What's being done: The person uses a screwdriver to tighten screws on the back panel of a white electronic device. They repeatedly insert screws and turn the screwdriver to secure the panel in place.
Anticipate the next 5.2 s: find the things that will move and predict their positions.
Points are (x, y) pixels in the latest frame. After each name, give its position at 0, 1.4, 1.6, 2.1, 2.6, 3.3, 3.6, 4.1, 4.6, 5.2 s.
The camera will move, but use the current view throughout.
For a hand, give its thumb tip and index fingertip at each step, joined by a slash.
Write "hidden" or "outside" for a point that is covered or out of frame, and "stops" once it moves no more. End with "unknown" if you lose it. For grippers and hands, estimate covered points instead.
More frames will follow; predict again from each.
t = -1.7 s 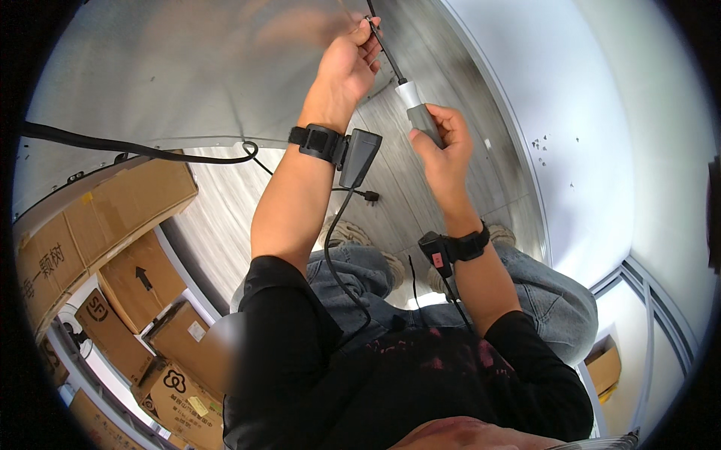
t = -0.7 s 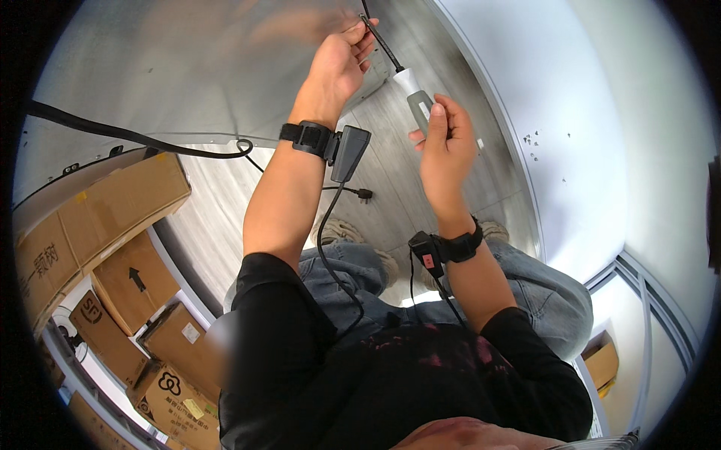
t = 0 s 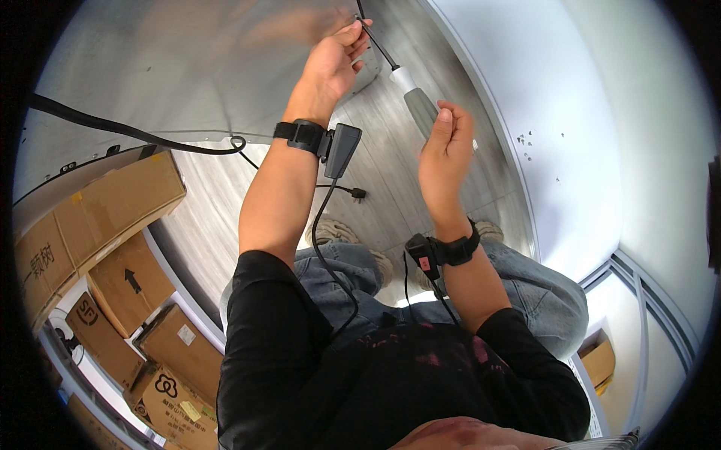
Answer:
right hand: (418, 120)/(443, 108) (415, 120)/(423, 126) (421, 120)/(419, 126) (431, 117)/(417, 125) (422, 119)/(427, 118) (431, 114)/(432, 115) (426, 116)/(426, 120) (428, 113)/(422, 116) (432, 109)/(415, 115) (428, 107)/(414, 115)

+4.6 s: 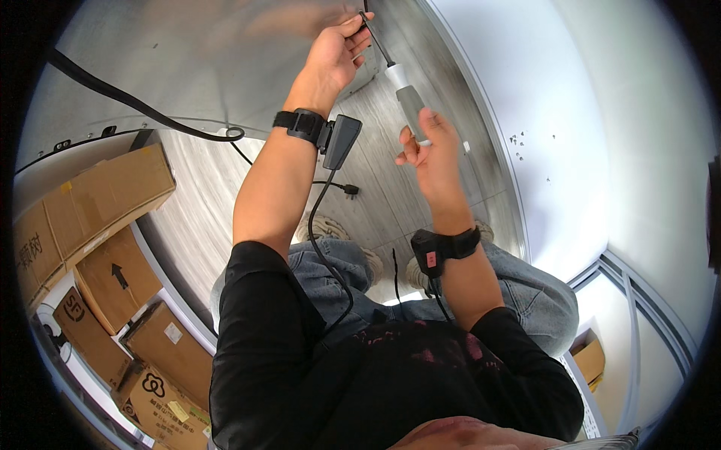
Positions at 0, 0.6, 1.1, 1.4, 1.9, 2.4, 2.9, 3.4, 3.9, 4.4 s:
gray and white screwdriver: (398, 77) (400, 78) (398, 77) (400, 77) (459, 65) (537, 31) (584, 121) (556, 146) stops
left hand: (358, 18)/(370, 16) (358, 17)/(371, 15) (357, 18)/(370, 16) (357, 18)/(371, 15) (358, 22)/(370, 20) (403, 47)/(410, 44) (499, 139)/(500, 130) (504, 142)/(507, 137) (504, 138)/(505, 136) (506, 129)/(505, 127)
right hand: (429, 106)/(412, 113) (426, 104)/(411, 112) (433, 103)/(406, 122) (438, 104)/(408, 125) (487, 98)/(459, 110) (564, 43)/(536, 55) (598, 148)/(589, 158) (566, 171)/(562, 176) stops

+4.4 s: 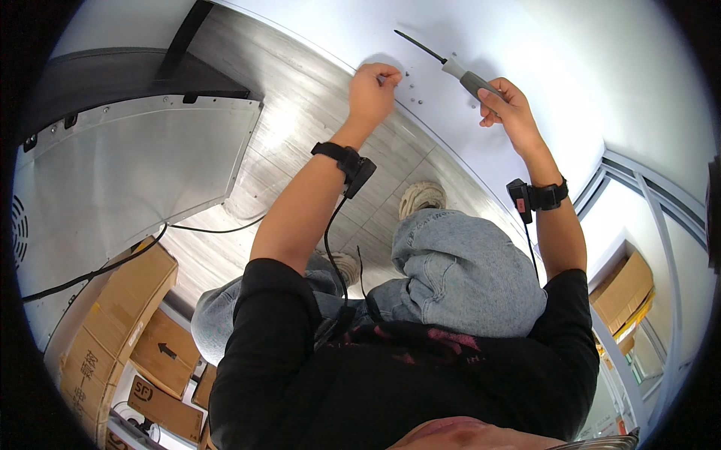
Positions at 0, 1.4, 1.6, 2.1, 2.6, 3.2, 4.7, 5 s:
gray and white screwdriver: (455, 69) (190, 219) (161, 298) (201, 258) (212, 243) (204, 252) stops
small metal screw: (397, 79) (165, 241) (154, 293) (173, 235) (173, 209) (169, 210) (161, 215) (160, 216)
left hand: (397, 77)/(395, 75) (158, 245)/(166, 240) (150, 296)/(155, 291) (168, 236)/(171, 233) (167, 211)/(168, 203) (165, 212)/(165, 199) (163, 219)/(167, 204) (162, 221)/(167, 206)
right hand: (481, 90)/(482, 95) (219, 214)/(219, 186) (181, 303)/(167, 280) (224, 269)/(224, 254) (232, 261)/(240, 251) (223, 270)/(234, 259) (214, 266)/(226, 262) (219, 260)/(226, 261)

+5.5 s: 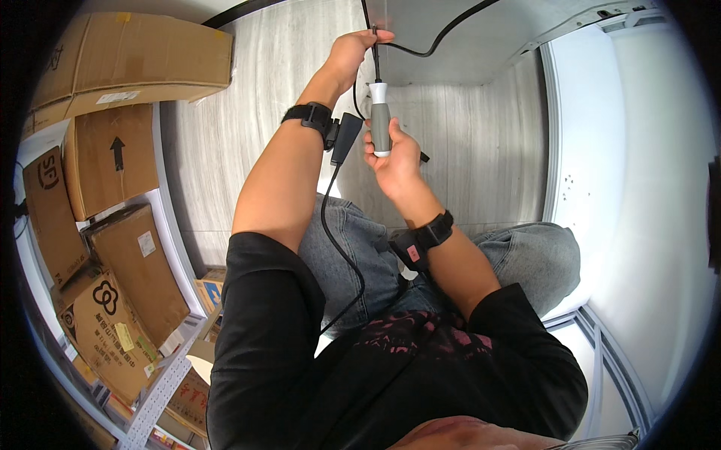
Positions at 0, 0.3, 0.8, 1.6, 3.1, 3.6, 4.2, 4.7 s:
gray and white screwdriver: (379, 94) (380, 93) (379, 92) (380, 89) (384, 85) (384, 85) (387, 82) (399, 98)
left hand: (372, 35)/(392, 36) (370, 35)/(389, 38) (372, 38)/(384, 43) (378, 44)/(386, 54) (377, 46)/(387, 50) (380, 47)/(389, 51) (380, 42)/(382, 46) (384, 53)/(388, 59)
right hand: (394, 117)/(373, 124) (398, 115)/(382, 125) (395, 112)/(378, 118) (396, 103)/(370, 117) (399, 99)/(375, 115) (398, 99)/(377, 112) (393, 97)/(388, 105) (409, 116)/(406, 118)

